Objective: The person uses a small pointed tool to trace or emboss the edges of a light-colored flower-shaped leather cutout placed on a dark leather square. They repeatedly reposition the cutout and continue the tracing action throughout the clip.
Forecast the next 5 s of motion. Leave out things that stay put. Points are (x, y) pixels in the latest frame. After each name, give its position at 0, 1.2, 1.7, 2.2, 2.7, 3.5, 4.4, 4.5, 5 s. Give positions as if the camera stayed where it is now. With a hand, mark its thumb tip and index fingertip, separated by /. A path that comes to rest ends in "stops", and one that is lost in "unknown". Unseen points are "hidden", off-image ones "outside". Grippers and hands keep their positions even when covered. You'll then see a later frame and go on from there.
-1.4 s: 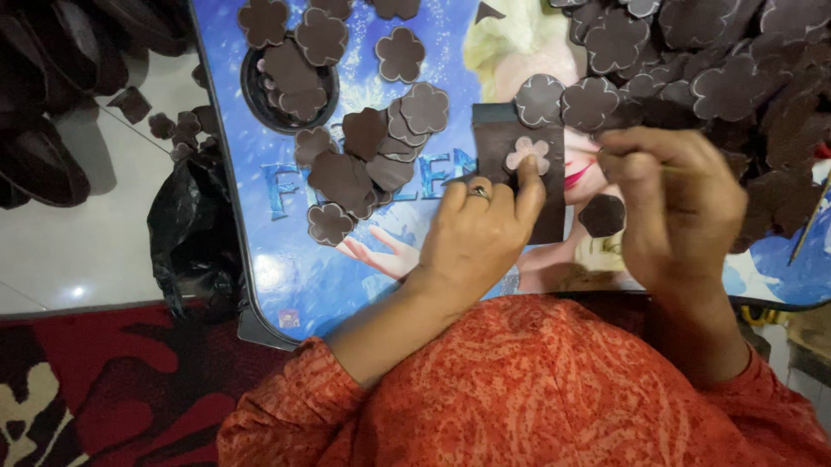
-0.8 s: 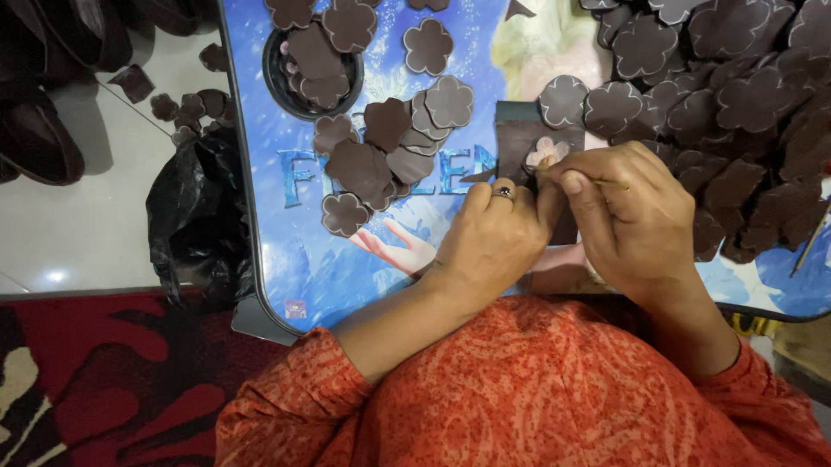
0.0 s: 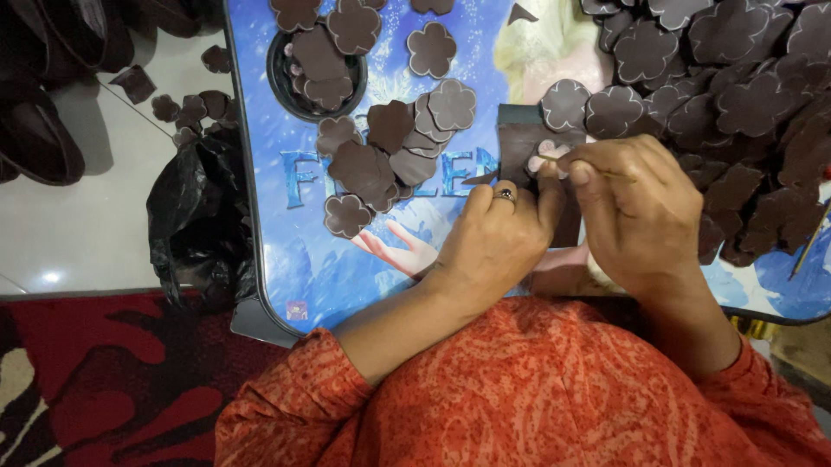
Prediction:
thin yellow tracing tool: (595, 171) (618, 159) (631, 162) (630, 173) (629, 181) (624, 193) (603, 198) (603, 197) (591, 188)
left hand: (533, 210)/(540, 165) (541, 206)/(545, 170) (538, 197)/(551, 156) (537, 199)/(557, 149) (534, 198)/(556, 155) (528, 194)/(554, 156) (527, 184)/(556, 159) (525, 182)/(556, 157) (536, 175)/(554, 158)
right hand: (575, 158)/(573, 161) (593, 146)/(594, 152) (604, 146)/(604, 153) (607, 160)/(612, 172) (607, 171)/(613, 180) (603, 182)/(606, 188) (579, 188)/(581, 191) (578, 186)/(580, 188) (571, 181)/(576, 181)

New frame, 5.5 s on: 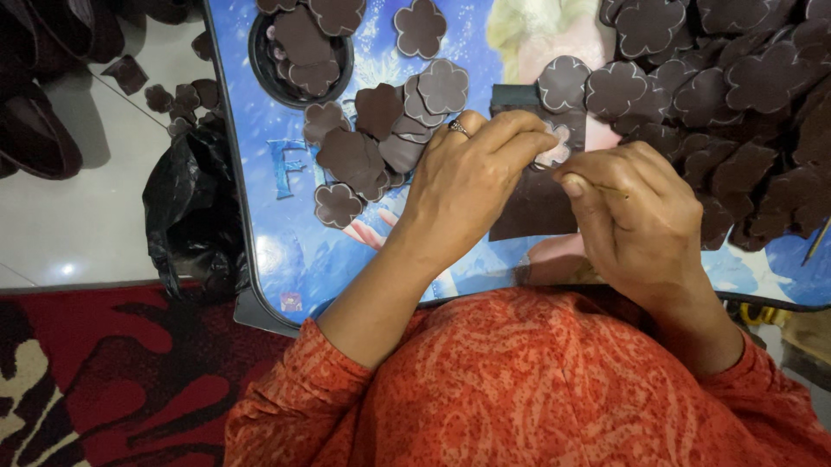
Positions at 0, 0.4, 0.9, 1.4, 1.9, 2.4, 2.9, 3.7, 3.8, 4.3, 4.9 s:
light pink flower template: (554, 145) (554, 146) (553, 145) (550, 147) (525, 129) (524, 124) (579, 181) (590, 172) (589, 177) (598, 176) (547, 168)
thin yellow tracing tool: (591, 183) (596, 184) (637, 169) (659, 159) (615, 155) (593, 145) (605, 157) (621, 174) (629, 174) (670, 166) (603, 144)
dark brown leather flower piece: hidden hidden (556, 153) (556, 153) (550, 161) (546, 160) (646, 152) hidden hidden hidden hidden
dark brown leather flower piece: (443, 84) (443, 84) (443, 84) (443, 84) (443, 84) (443, 84) (443, 84) (499, 129) (506, 135) (540, 162) (531, 170)
left hand: (530, 158)/(549, 139) (529, 160)/(550, 136) (521, 169)/(550, 141) (543, 163)/(547, 127) (530, 143)/(522, 114) (526, 132)/(521, 113) (568, 196)/(571, 167) (436, 87)/(439, 62) (437, 80)/(438, 36) (532, 190)/(526, 129) (533, 199)/(528, 152)
right hand: (561, 175)/(568, 170) (566, 173)/(569, 173) (619, 154)/(616, 167) (654, 146)/(630, 141) (583, 155)/(594, 149) (566, 160)/(576, 146) (693, 166)/(719, 134) (592, 181)/(591, 163) (600, 177)/(599, 158) (614, 169)/(631, 150) (560, 164)/(567, 143)

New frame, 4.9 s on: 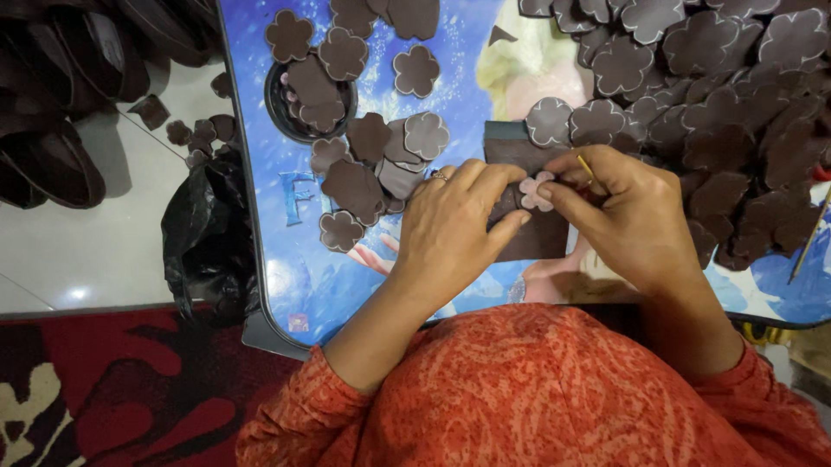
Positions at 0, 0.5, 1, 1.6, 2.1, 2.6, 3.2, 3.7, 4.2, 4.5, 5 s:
thin yellow tracing tool: (587, 167) (609, 178) (589, 190) (592, 188) (590, 187) (653, 200) (585, 203) (572, 191) (588, 187) (598, 187) (603, 196)
left hand: (525, 220)/(517, 176) (526, 214)/(517, 182) (529, 214)/(523, 179) (529, 207)/(523, 179) (532, 208)/(523, 179) (513, 222)/(538, 190) (521, 224)/(532, 196) (522, 233)/(531, 201) (523, 231)/(528, 211) (526, 226)/(532, 201) (520, 228)/(539, 187)
right hand: (548, 187)/(553, 167) (567, 190)/(576, 164) (561, 197)/(567, 175) (563, 196)/(568, 176) (562, 196)/(567, 176) (659, 180)/(627, 177) (568, 192)/(564, 192) (561, 183)/(559, 187) (571, 175)/(568, 182) (578, 176)/(576, 181) (585, 185)/(582, 192)

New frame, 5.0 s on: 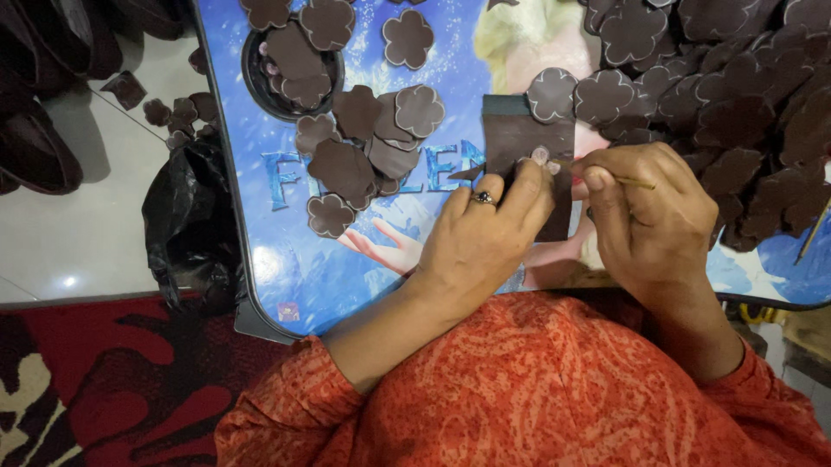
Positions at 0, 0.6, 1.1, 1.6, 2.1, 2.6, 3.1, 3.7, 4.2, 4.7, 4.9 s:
thin yellow tracing tool: (610, 178) (611, 188) (606, 192) (596, 198) (587, 200) (586, 201) (583, 206) (603, 191) (575, 189) stops
left hand: (520, 213)/(541, 169) (518, 210)/(540, 164) (520, 198)/(542, 167) (522, 194)/(544, 166) (516, 189)/(539, 168) (512, 190)/(540, 167) (514, 190)/(536, 169) (525, 216)/(534, 177) (530, 219)/(530, 201) (531, 219)/(531, 200) (552, 234)/(528, 201)
right hand: (592, 166)/(589, 174) (591, 174)/(586, 182) (584, 178)/(586, 184) (580, 189)/(580, 197) (569, 190)/(571, 193) (567, 189)/(566, 192) (557, 195)/(559, 193) (580, 177)/(577, 182) (561, 180)/(558, 185) (551, 174)/(547, 176) (551, 180)/(551, 182)

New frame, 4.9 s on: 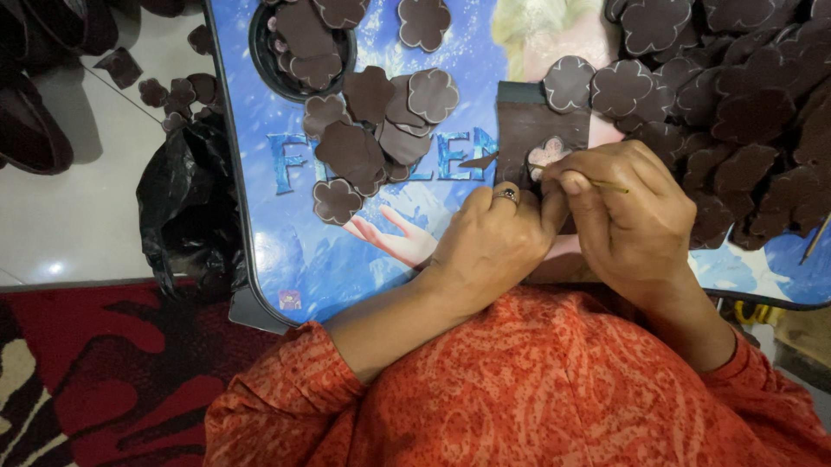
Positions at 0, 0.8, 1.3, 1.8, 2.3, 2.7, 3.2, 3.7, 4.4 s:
light pink flower template: (548, 157) (550, 157) (548, 159) (540, 130) (545, 132) (563, 151) (589, 187) (538, 172) (600, 151)
thin yellow tracing tool: (586, 180) (589, 185) (674, 173) (581, 152) (580, 147) (577, 152) (572, 157) (567, 163) (636, 159)
dark brown leather flower piece: (547, 160) (547, 160) (547, 160) (553, 163) (555, 174) (669, 153) (670, 152) hidden hidden
dark brown leather flower piece: (432, 95) (432, 95) (432, 95) (432, 95) (432, 95) (432, 95) (432, 95) (428, 98) (554, 145)
left hand: (561, 228)/(538, 194) (544, 215)/(542, 195) (546, 182)/(535, 144) (521, 138)/(510, 128) (526, 141)/(516, 128) (540, 156)/(533, 145) (569, 191)/(566, 182) (464, 108)/(426, 47) (566, 193)/(566, 123)
right hand: (567, 171)/(566, 174) (576, 173)/(573, 181) (683, 161)/(646, 157) (556, 181)/(578, 134) (560, 170)/(577, 144) (682, 163)/(695, 147) (724, 170)/(759, 147) (554, 183)/(552, 149) (610, 163)/(607, 140)

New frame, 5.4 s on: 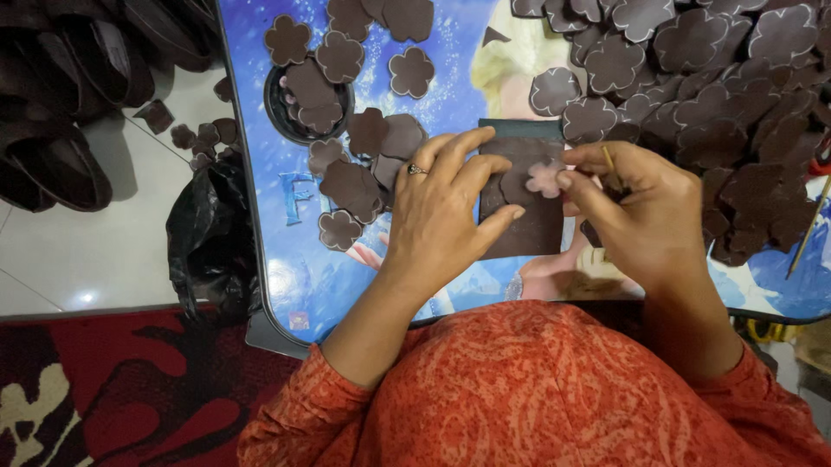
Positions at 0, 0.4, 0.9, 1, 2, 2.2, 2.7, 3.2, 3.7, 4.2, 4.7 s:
light pink flower template: (545, 178) (524, 185) (522, 184) (523, 184) (527, 182) (525, 183) (525, 184) (584, 177) (525, 186) stops
thin yellow tracing tool: (609, 160) (571, 165) (568, 163) (569, 163) (577, 190) (575, 191) (557, 182) (550, 211) (544, 238) (543, 235) (539, 243)
left hand: (514, 215)/(501, 173) (516, 214)/(502, 176) (518, 207)/(502, 174) (516, 203)/(502, 176) (511, 196)/(503, 175) (509, 199)/(504, 174) (512, 202)/(515, 160) (514, 202)/(504, 164) (507, 204)/(503, 167) stops
right hand: (568, 175)/(569, 159) (542, 178)/(548, 165) (538, 178)/(547, 165) (538, 178)/(546, 165) (549, 201)/(556, 178) (548, 201)/(554, 178) (537, 199)/(545, 162) (600, 184)/(612, 183) (541, 207)/(541, 200) (551, 209)/(538, 195) (547, 213)/(536, 196)

